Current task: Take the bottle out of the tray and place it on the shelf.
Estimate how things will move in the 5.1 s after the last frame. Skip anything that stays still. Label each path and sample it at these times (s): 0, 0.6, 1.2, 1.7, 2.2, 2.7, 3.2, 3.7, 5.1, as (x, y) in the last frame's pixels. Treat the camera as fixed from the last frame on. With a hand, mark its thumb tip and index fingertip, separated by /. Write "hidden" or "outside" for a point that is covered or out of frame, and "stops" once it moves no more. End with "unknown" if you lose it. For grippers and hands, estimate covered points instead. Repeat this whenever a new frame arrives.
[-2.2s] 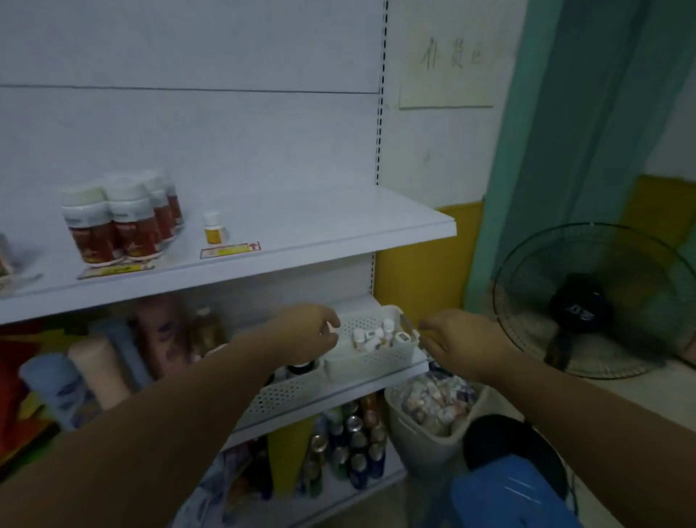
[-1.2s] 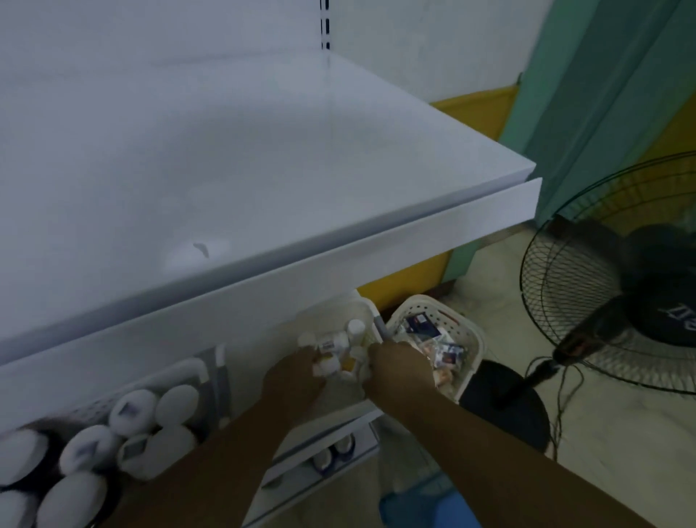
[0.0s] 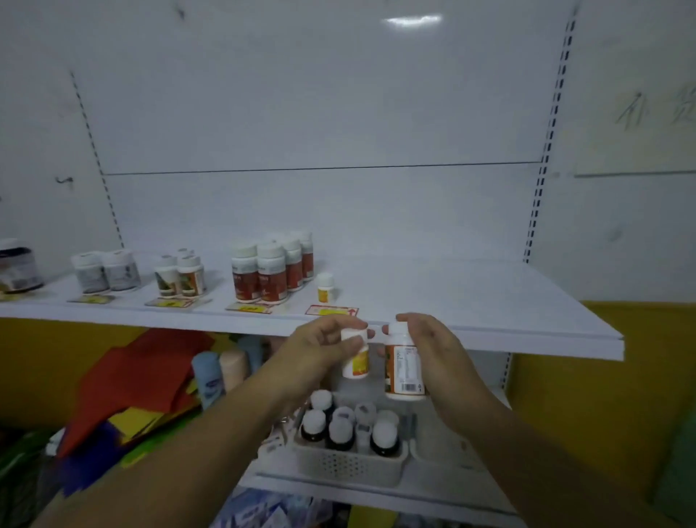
small white bottle with yellow label: (355, 353) (343, 270) (341, 289) stops
white bottle with green and orange label: (403, 361) (380, 291) (347, 252) (196, 198) (212, 245) (209, 263) stops
left hand: (361, 338)/(370, 329) (351, 266)/(357, 247) (335, 249)/(343, 232) (201, 202)/(200, 187) (179, 215)/(186, 209) (194, 214)/(201, 202) (291, 199)/(299, 175) (455, 412)/(460, 378) (472, 421)/(469, 422)
right hand: (410, 315)/(392, 316) (370, 256)/(373, 258) (339, 215)/(340, 221) (179, 175)/(186, 172) (196, 229)/(215, 221) (201, 235)/(222, 226) (314, 252)/(328, 212) (538, 455)/(563, 478) (484, 426)/(490, 426)

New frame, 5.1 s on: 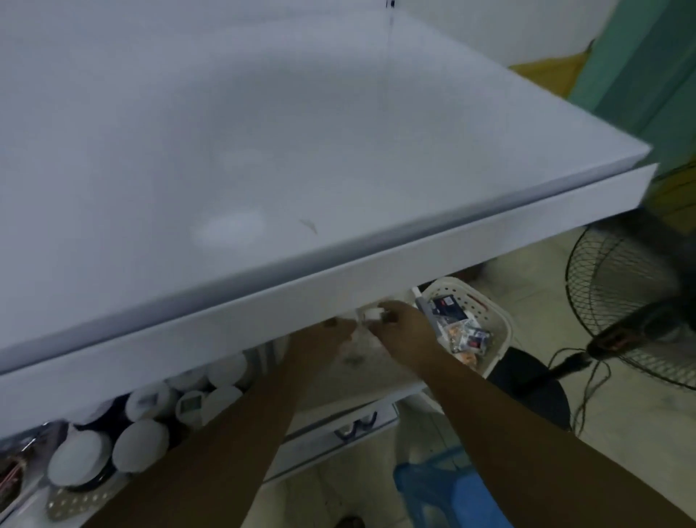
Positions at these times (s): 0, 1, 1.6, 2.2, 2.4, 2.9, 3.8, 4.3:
small white bottle with yellow label: (373, 315) hidden hidden outside outside outside stops

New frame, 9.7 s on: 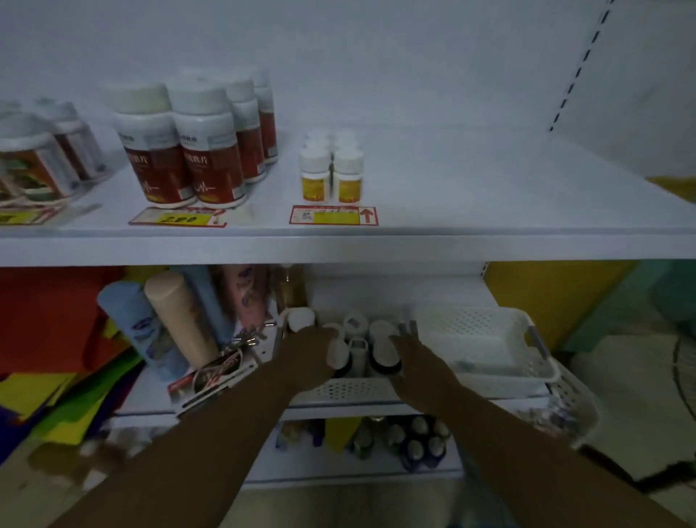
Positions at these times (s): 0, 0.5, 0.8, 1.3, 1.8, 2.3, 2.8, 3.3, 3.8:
dark bottle with pink label and white cap: (337, 356) (335, 346) (314, 344) outside hidden hidden outside outside outside
dark bottle with pink label and white cap: (386, 355) (387, 351) (372, 347) (185, 436) outside outside outside outside outside
left hand: (334, 364)/(334, 328) (342, 359)/(336, 330) (326, 325)/(315, 302) (39, 378)/(87, 361) outside unknown
right hand: (388, 367)/(391, 328) (374, 354)/(391, 334) (379, 325)/(389, 313) (130, 342)/(146, 352) outside unknown

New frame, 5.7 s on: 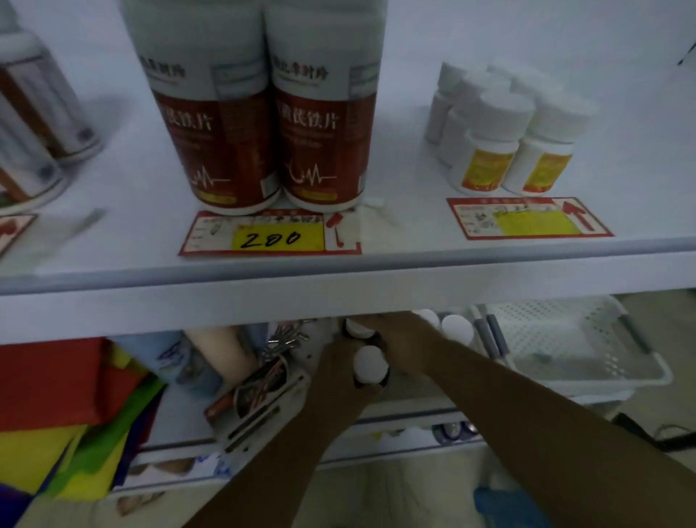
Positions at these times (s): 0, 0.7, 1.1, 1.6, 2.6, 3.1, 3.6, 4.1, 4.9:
dark bottle with pink label and white cap: (370, 368) (361, 509) outside hidden hidden hidden outside outside hidden
dark bottle with pink label and white cap: (361, 328) (435, 438) outside hidden hidden hidden outside outside outside
left hand: (376, 382)/(368, 351) (358, 449)/(365, 416) unknown
right hand: (359, 343)/(350, 330) (441, 402)/(448, 374) outside unknown

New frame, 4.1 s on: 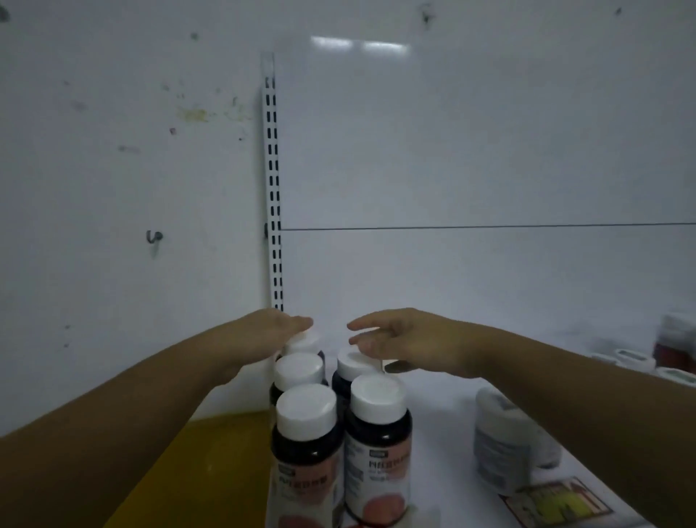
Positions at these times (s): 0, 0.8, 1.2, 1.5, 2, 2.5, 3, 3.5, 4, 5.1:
wide white bottle with grey label: hidden outside outside outside outside outside outside outside outside (557, 315)
white bottle with green and orange label: hidden outside outside outside outside outside outside outside outside (566, 345)
left hand: (314, 316)/(298, 320) outside outside outside outside outside outside outside outside (548, 299)/(528, 271)
right hand: (354, 344)/(344, 327) outside outside outside outside outside outside outside outside (569, 340)/(560, 332)

